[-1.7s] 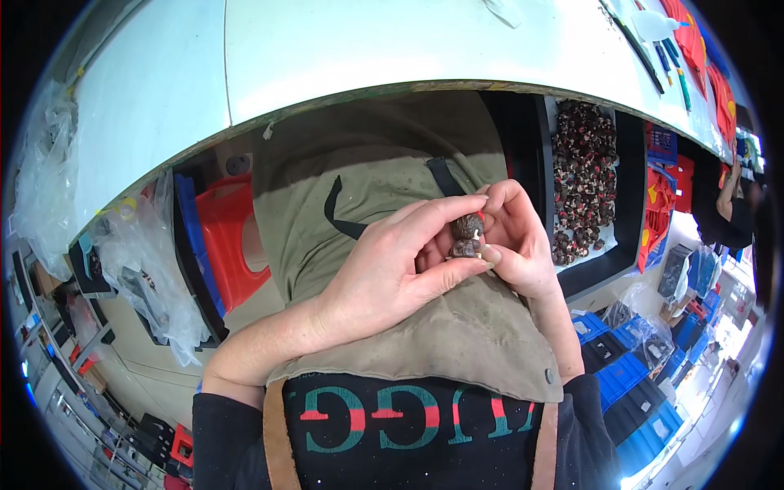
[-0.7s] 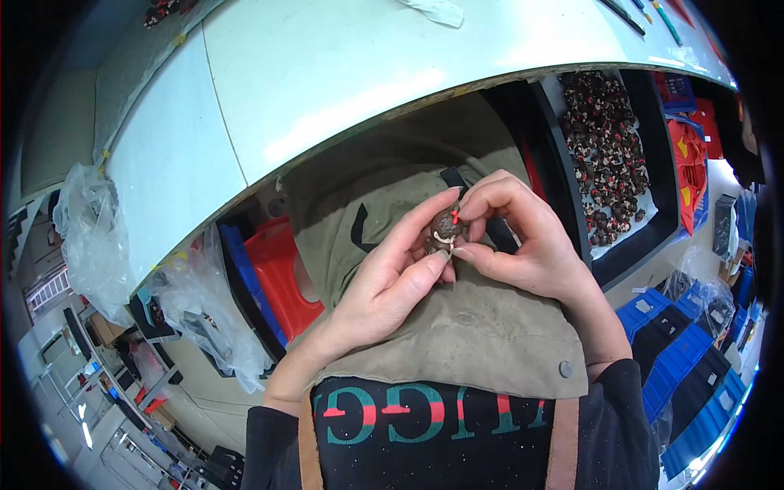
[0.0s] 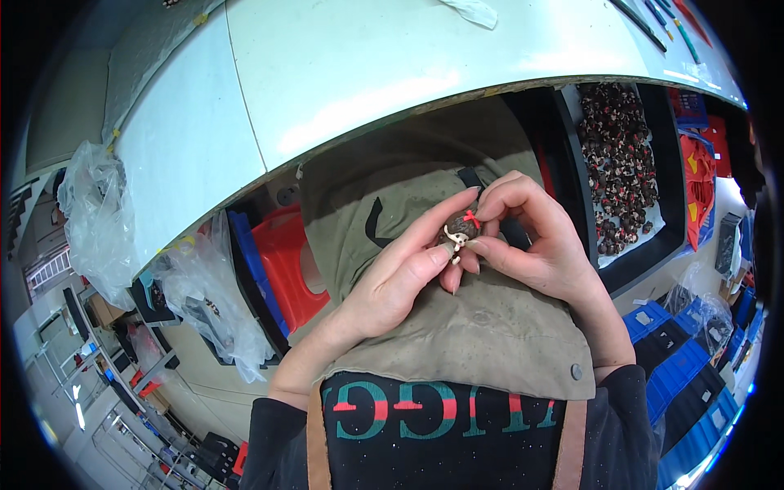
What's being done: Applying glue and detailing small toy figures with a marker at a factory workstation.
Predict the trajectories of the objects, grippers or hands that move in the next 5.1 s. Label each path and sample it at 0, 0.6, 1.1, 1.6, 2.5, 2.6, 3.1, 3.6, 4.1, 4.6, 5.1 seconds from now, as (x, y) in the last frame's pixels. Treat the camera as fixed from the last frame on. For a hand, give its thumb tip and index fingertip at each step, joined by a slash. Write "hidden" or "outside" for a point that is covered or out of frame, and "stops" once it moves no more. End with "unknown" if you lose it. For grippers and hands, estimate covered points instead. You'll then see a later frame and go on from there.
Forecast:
small brown toy figure with red bow: (461, 232) (463, 230) (465, 233) (465, 233) (448, 215) (450, 216) (452, 222) (452, 215) (457, 225) (458, 248) (456, 255)
left hand: (445, 244)/(465, 198) (450, 241)/(469, 195) (451, 246)/(470, 198) (453, 245)/(470, 199) (436, 225)/(433, 189) (436, 226)/(434, 191) (435, 225)/(437, 200) (443, 225)/(439, 188) (447, 207)/(452, 185) (443, 211)/(451, 190) (443, 212)/(462, 197)
right hand: (480, 249)/(488, 217) (480, 242)/(474, 200) (482, 245)/(470, 212) (484, 244)/(473, 210) (472, 245)/(477, 212) (473, 246)/(476, 213) (467, 249)/(475, 216) (466, 232)/(473, 212) (462, 238)/(467, 217) (450, 260)/(460, 239) (456, 267)/(465, 246)

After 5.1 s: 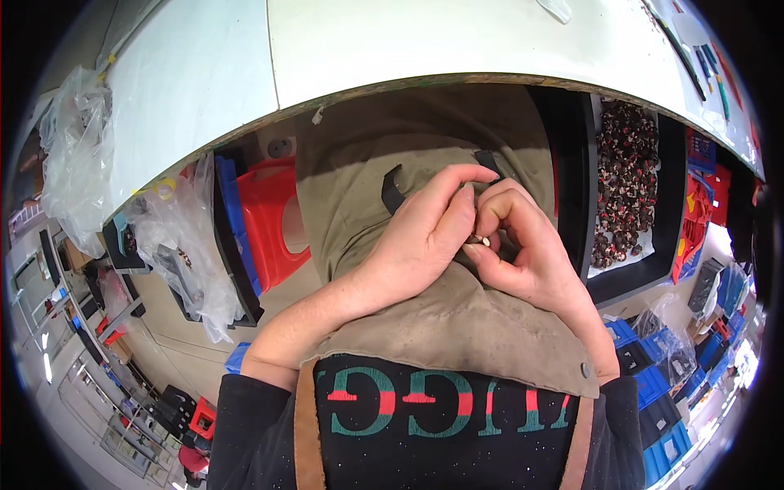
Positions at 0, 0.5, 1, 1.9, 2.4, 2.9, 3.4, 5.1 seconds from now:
small brown toy figure with red bow: (475, 239) (473, 234) (476, 226) (473, 227) (477, 229) (482, 228) (482, 232) (472, 221)
left hand: (472, 191)/(489, 179) (469, 191)/(493, 186) (473, 182)/(492, 185) (465, 189)/(494, 184) (465, 185)/(488, 176) (468, 182)/(486, 169) (470, 183)/(493, 174) (454, 171)/(483, 168)
right hand: (473, 251)/(487, 232) (475, 250)/(490, 232) (481, 243)/(495, 219) (481, 245)/(492, 225) (487, 243)/(494, 225) (491, 244)/(496, 222) (491, 248)/(498, 230) (483, 239)/(491, 212)

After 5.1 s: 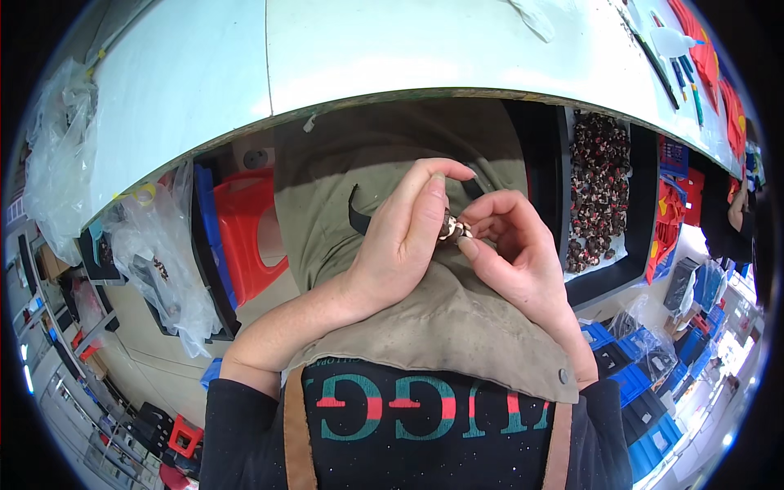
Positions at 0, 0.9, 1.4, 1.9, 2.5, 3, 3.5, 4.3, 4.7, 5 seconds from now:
left hand: (437, 180)/(462, 178) (455, 191)/(467, 182) (454, 198)/(470, 190) (449, 196)/(471, 189) (449, 192)/(474, 184) (448, 191)/(469, 186) (443, 194)/(461, 177) (452, 197)/(460, 176) stops
right hand: (464, 245)/(471, 219) (462, 251)/(474, 226) (466, 255)/(478, 233) (462, 261)/(475, 233) (463, 258)/(476, 232) (463, 255)/(476, 225) (466, 254)/(477, 228) (463, 243)/(476, 224) (456, 250)/(473, 231) (456, 247)/(471, 227)

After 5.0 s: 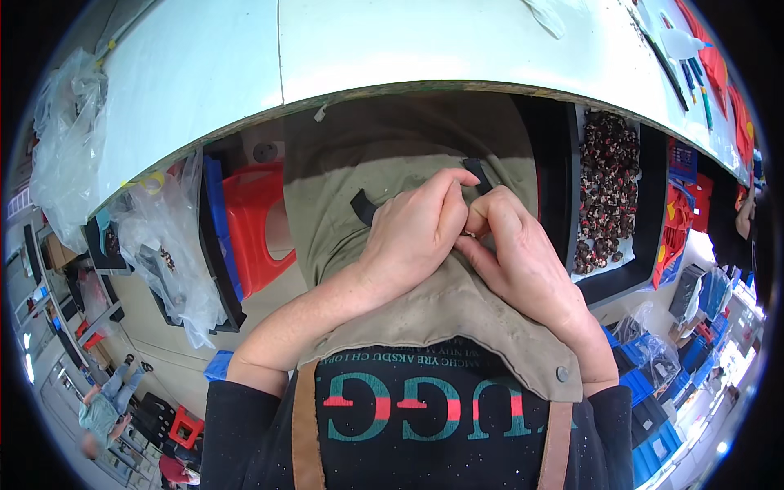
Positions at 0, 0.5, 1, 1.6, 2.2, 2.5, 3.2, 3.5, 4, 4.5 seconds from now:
small brown toy figure with red bow: (467, 233) (468, 221) (463, 193) (458, 206) (458, 211) (461, 214) (455, 213) (454, 200) (455, 196) (455, 189)
left hand: (458, 194)/(466, 185) (455, 186)/(457, 178) (467, 203)/(475, 185) (460, 205)/(461, 201) (466, 210)/(458, 210) (468, 213)/(461, 213) (461, 205)/(453, 207) (439, 179)/(464, 187) (437, 174)/(467, 178) (444, 178)/(469, 171)
right hand: (465, 241)/(481, 221) (465, 235)/(479, 213) (482, 213)/(488, 183) (468, 241)/(476, 207) (467, 244)/(484, 221) (467, 245)/(490, 225) (463, 245)/(489, 233) (509, 224)/(533, 213) (524, 215)/(532, 200) (519, 204)/(519, 193)

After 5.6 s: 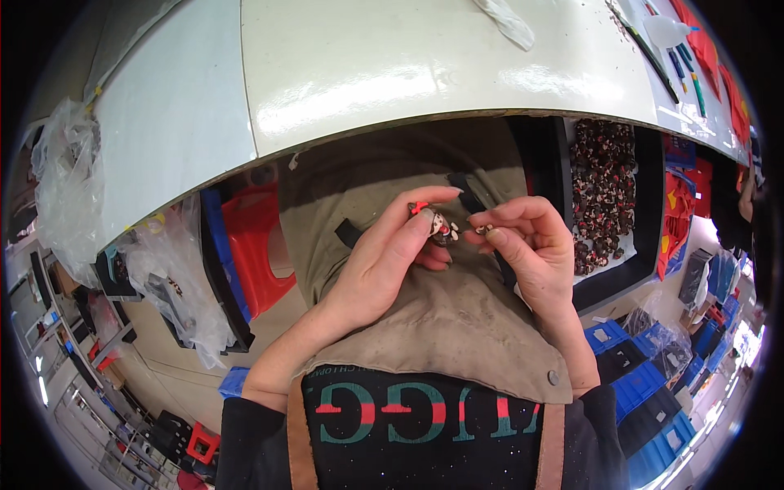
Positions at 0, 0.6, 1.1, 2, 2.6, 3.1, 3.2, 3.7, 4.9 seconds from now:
small brown toy figure with red bow: (434, 224) (439, 244) (438, 244) (431, 242) (435, 239) (440, 211) (436, 201) (418, 189) (431, 233)
tiny brown toy arm piece: (483, 229) (478, 235) (475, 236) (474, 233) (484, 226) (615, 63) (583, 10) stops
black utility knife: (654, 64) (654, 64) (654, 64) (654, 64) (654, 64) (654, 64) (654, 64) (648, 51) (565, 271)
left hand: (422, 212)/(448, 194) (458, 223)/(468, 230) (459, 229)/(467, 234) (456, 239)/(463, 230) (468, 246)/(476, 217) (451, 221)/(456, 180) (446, 212)/(451, 175) (427, 201)/(429, 152) (445, 275)/(440, 191)
right hand: (496, 234)/(496, 211) (489, 243)/(504, 221) (490, 244)/(504, 226) (484, 250)/(507, 222) (494, 240)/(524, 212) (630, 77)/(641, 63) (633, 66)/(634, 53) (662, 65)/(661, 47) (594, 295)/(550, 284)

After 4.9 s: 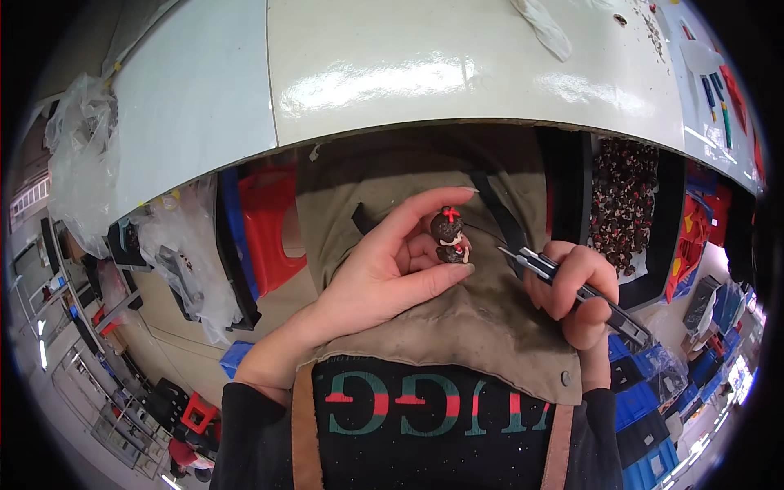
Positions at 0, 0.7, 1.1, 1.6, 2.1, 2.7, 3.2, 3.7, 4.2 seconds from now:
small brown toy figure with red bow: (450, 235) (455, 245) (463, 242) (439, 235) (445, 225) (455, 219) (449, 233) (446, 244) (451, 244)
black utility knife: (578, 290) (553, 298) (558, 298) (532, 288) (537, 279) (537, 290) (537, 298) (552, 308) (543, 308)
left hand: (459, 279)/(462, 193) (464, 280)/(474, 202) (470, 281)/(481, 204) (453, 266)/(462, 208) (456, 250)/(459, 200) (445, 220)/(457, 192) (434, 235)/(449, 207) (435, 257)/(464, 215) (437, 253)/(463, 220)
right hand: (603, 322)/(562, 302) (534, 296)/(521, 304) (534, 290)/(527, 299) (502, 254)/(495, 285) (511, 245)/(511, 285) (494, 274)/(504, 283) (490, 292)/(505, 292) (514, 313)/(516, 308) (499, 314)/(509, 303)

